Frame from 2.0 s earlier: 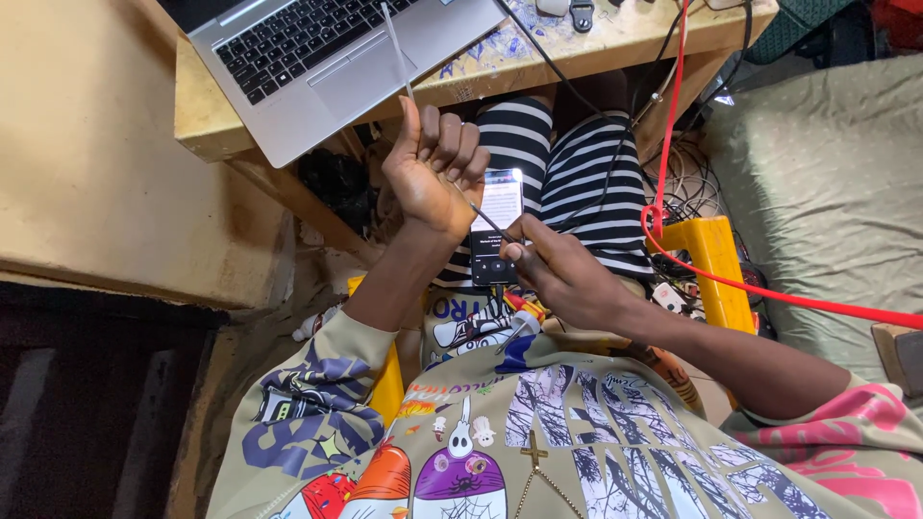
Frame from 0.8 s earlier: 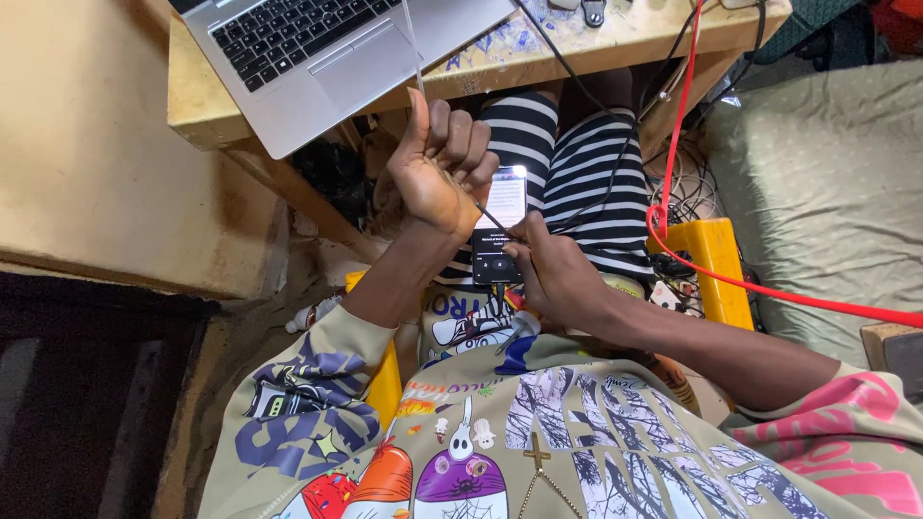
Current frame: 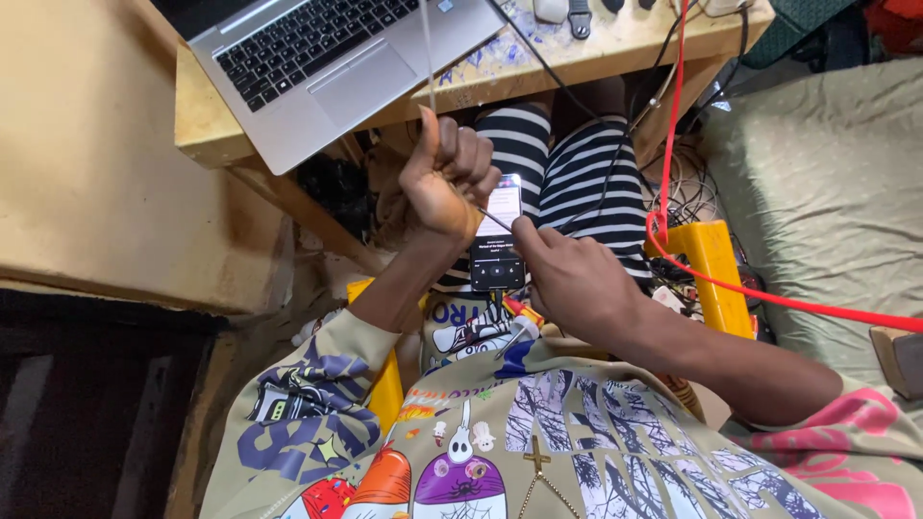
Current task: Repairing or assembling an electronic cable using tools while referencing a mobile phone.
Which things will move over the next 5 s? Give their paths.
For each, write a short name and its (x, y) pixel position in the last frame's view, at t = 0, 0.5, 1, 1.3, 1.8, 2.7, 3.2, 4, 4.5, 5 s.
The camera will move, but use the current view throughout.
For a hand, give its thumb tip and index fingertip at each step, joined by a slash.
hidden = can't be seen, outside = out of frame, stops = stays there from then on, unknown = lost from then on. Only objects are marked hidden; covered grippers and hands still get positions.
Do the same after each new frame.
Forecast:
thin cable with translucent sleeve and dark red plug: (461, 195) (454, 192) (460, 199) (451, 199) (466, 201) (459, 200) (478, 153) (470, 138) (471, 141) (488, 144)
left hand: (416, 108)/(438, 165) (406, 107)/(425, 164) (416, 119)/(433, 174) (405, 109)/(424, 168) (421, 118)/(441, 172) (412, 111)/(431, 170) (435, 115)/(496, 128) (465, 142)/(488, 144) (484, 155)/(492, 160) (486, 163)/(519, 161)
right hand: (533, 272)/(528, 239) (509, 251)/(512, 236) (513, 252)/(516, 240) (508, 262)/(513, 246) (513, 251)/(523, 240) (514, 258)/(519, 240) (536, 229)/(534, 232) (548, 221)/(533, 237) (551, 232)/(535, 242) (566, 219)/(552, 247)

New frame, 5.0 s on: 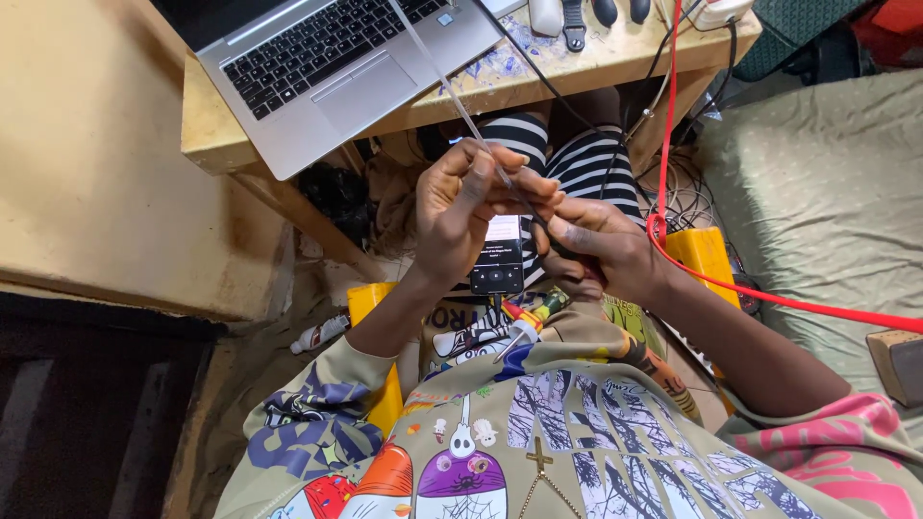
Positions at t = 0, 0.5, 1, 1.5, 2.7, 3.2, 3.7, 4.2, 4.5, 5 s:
thin cable with translucent sleeve and dark red plug: (483, 148) (470, 139) (469, 153) (489, 160) (521, 158) (592, 175) (633, 211) (616, 216) (615, 220) (601, 215)
left hand: (480, 166)/(513, 164) (494, 163)/(506, 151) (501, 168)/(512, 157) (505, 168)/(512, 164) (523, 180)/(539, 197) (551, 206)/(569, 215) (590, 300)/(612, 291) (581, 290)/(600, 298) (579, 291)/(598, 301) (574, 291)/(589, 298)
right hand: (559, 220)/(546, 248) (559, 219)/(547, 241) (561, 223)/(548, 243) (555, 219)/(544, 237) (529, 233)/(527, 239) (658, 134)/(629, 112) (669, 127)/(653, 172) (651, 135)/(640, 190) (644, 136)/(636, 195) (618, 151)/(624, 210)

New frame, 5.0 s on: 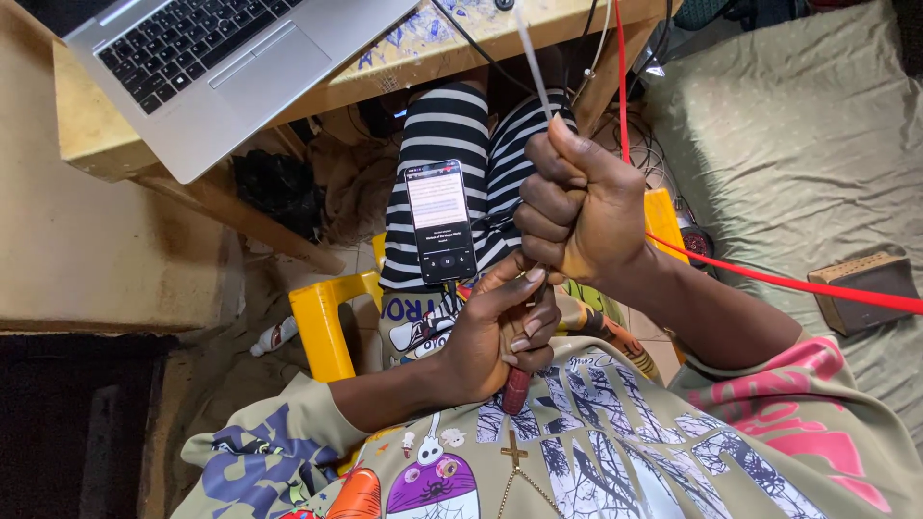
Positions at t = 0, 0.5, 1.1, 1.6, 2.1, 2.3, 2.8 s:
thin cable with translucent sleeve and dark red plug: (555, 187) (560, 184) (569, 189) (557, 198) (537, 208) (546, 203) (502, 173)
left hand: (535, 270)/(552, 276) (536, 266)/(551, 277) (537, 263)/(559, 268) (534, 262)/(548, 284) (518, 276)/(539, 296) (520, 270)/(540, 288) (485, 198)/(509, 215)
right hand: (567, 117)/(579, 181) (572, 116)/(582, 182) (597, 81)/(594, 149) (571, 114)/(582, 175) (540, 144)/(556, 203) (558, 135)/(562, 194) (530, 142)/(504, 149)

